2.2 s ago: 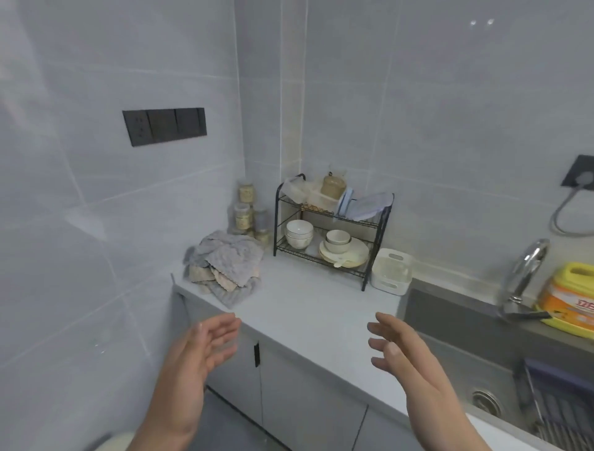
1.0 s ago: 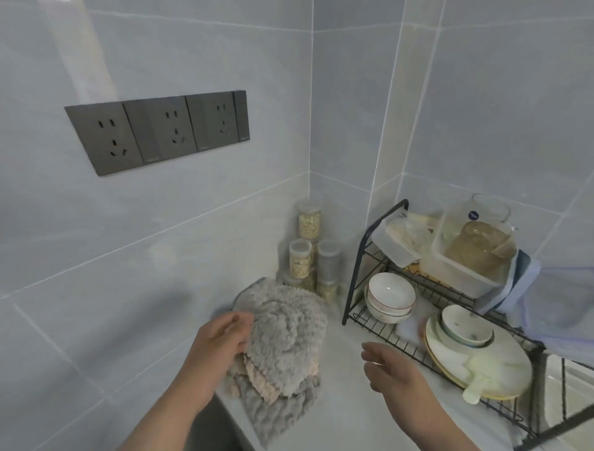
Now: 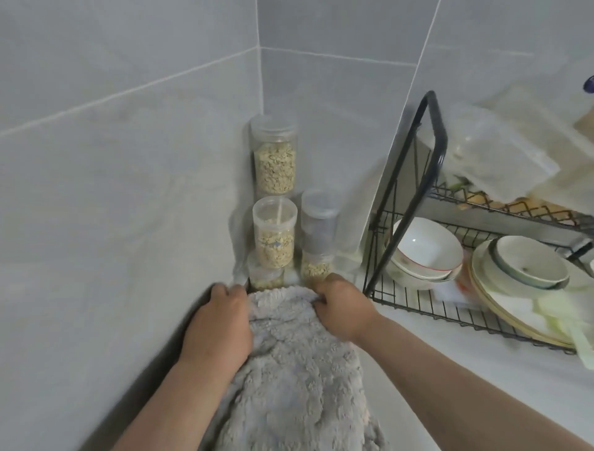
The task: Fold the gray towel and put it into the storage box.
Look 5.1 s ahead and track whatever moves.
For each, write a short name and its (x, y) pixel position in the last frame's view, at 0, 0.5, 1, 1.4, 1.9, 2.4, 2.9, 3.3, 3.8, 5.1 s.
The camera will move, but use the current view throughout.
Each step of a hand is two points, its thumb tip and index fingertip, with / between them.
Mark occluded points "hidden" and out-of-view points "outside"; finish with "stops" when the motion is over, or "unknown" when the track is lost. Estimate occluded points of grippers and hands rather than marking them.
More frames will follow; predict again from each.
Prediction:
gray textured towel: (295, 372) (291, 391) outside outside outside outside outside outside outside outside
left hand: (236, 313)/(242, 298) (224, 321)/(232, 299) (173, 409)/(214, 387) (410, 436)/outside (560, 405)/(568, 415) outside outside outside outside (440, 447)/outside
right hand: (318, 299)/(311, 295) (370, 316)/(347, 303) outside outside outside outside outside outside outside/(588, 405) outside

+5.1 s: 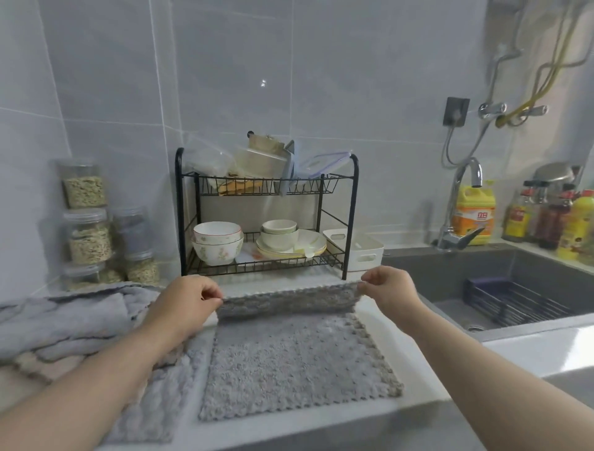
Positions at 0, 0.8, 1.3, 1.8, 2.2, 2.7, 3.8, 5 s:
gray textured towel: (295, 344) (293, 421) (291, 414) (284, 382) (304, 378) (333, 362) (302, 355) (259, 329)
left hand: (220, 300)/(223, 302) (206, 409)/(203, 418) (217, 387)/(212, 406) (271, 395)/(255, 332) (302, 386)/(288, 327) (345, 389)/(322, 326) (217, 311)/(216, 318) (255, 317)/(264, 307)
right hand: (359, 288)/(364, 286) (411, 391)/(406, 395) (399, 368)/(401, 373) (323, 345)/(328, 326) (349, 334)/(354, 340) (378, 315)/(370, 281) (264, 353)/(277, 343) (313, 289)/(303, 308)

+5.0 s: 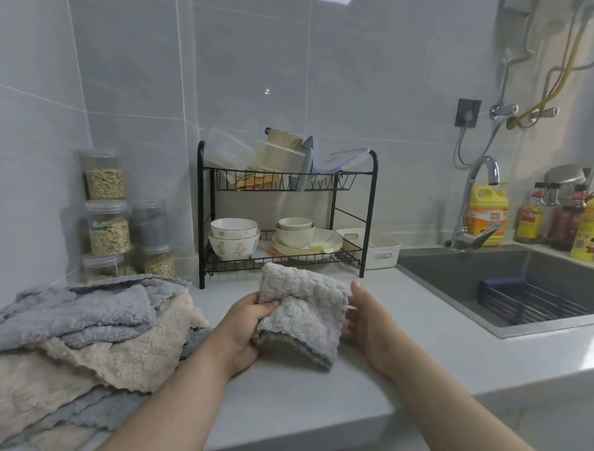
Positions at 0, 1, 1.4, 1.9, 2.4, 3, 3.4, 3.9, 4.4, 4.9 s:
gray textured towel: (303, 310) (314, 326) (309, 322) (310, 326) (314, 321) (425, 161) outside outside outside outside
left hand: (281, 309)/(289, 299) (293, 308)/(289, 309) (292, 324)/(286, 296) (294, 327)/(290, 305) (291, 330)/(284, 303) (403, 160)/(388, 153) outside outside outside outside
right hand: (343, 279)/(330, 299) (349, 328)/(325, 308) (326, 333)/(325, 305) (333, 336)/(326, 312) (332, 325)/(332, 300) (457, 165)/(452, 150) outside outside outside unknown

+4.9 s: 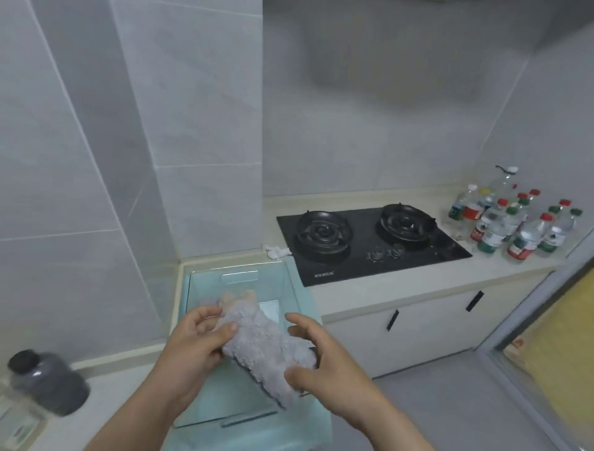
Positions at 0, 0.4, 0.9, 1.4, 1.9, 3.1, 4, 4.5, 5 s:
gray textured towel: (264, 350) (267, 318) (272, 289) (263, 308) (266, 316) hidden (326, 351) hidden hidden
left hand: (235, 331)/(229, 314) (250, 285)/(253, 290) (192, 315)/(194, 326) (176, 324)/(192, 313) (176, 328)/(193, 313) (145, 293)/(156, 276) unknown
right hand: (291, 374)/(283, 319) (272, 333)/(261, 286) (276, 318)/(266, 285) (256, 329)/(264, 294) (262, 301)/(263, 297) (228, 277)/(229, 258) outside unknown

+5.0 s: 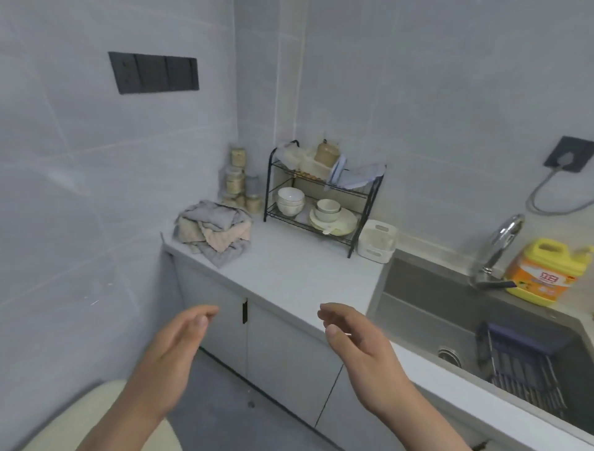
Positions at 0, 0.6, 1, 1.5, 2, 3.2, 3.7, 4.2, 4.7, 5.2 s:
gray textured towel: (215, 216) (215, 216) (215, 216) (215, 216) (222, 226) (215, 210) (257, 234) (266, 220) (254, 265) (260, 265)
left hand: (200, 319)/(219, 306) (179, 209)/(188, 213) (194, 185)/(201, 187) (216, 188)/(221, 188) (218, 201)/(223, 203) (204, 177)/(202, 180) (247, 188)/(247, 187) (252, 197)/(252, 198) (234, 273)/(228, 272) (237, 272)/(260, 257)
right hand: (328, 327)/(318, 310) (261, 225)/(255, 216) (250, 208)/(247, 200) (249, 202)/(249, 200) (249, 214)/(251, 214) (258, 185)/(255, 183) (315, 214)/(307, 208) (322, 224)/(320, 221) (295, 303)/(287, 300) (274, 281)/(298, 273)

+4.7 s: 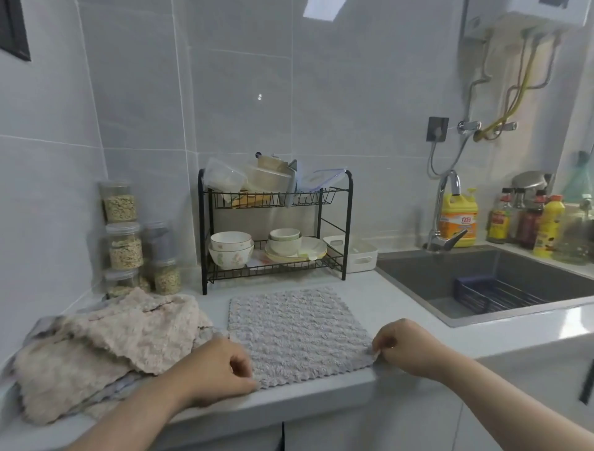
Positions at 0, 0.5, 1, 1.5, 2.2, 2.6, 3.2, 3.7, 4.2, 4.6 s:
gray textured towel: (295, 335) (292, 335) (300, 339) (300, 347) (298, 333) (300, 325) (299, 346) (295, 351) (300, 352) (301, 350)
left hand: (257, 383)/(244, 390) (273, 372)/(265, 332) (243, 296)/(240, 304) (246, 302)/(243, 297) (240, 283)/(239, 279) (237, 292)/(234, 287) (226, 372)/(230, 373) (232, 379)/(237, 384) (262, 365)/(251, 381) (267, 375)/(269, 367)
right hand: (390, 353)/(375, 357) (330, 347)/(335, 318) (337, 281)/(344, 291) (324, 293)/(325, 286) (336, 269)/(337, 271) (359, 277)/(359, 278) (385, 348)/(380, 350) (385, 355)/(380, 362) (377, 331)/(378, 334) (365, 298)/(372, 325)

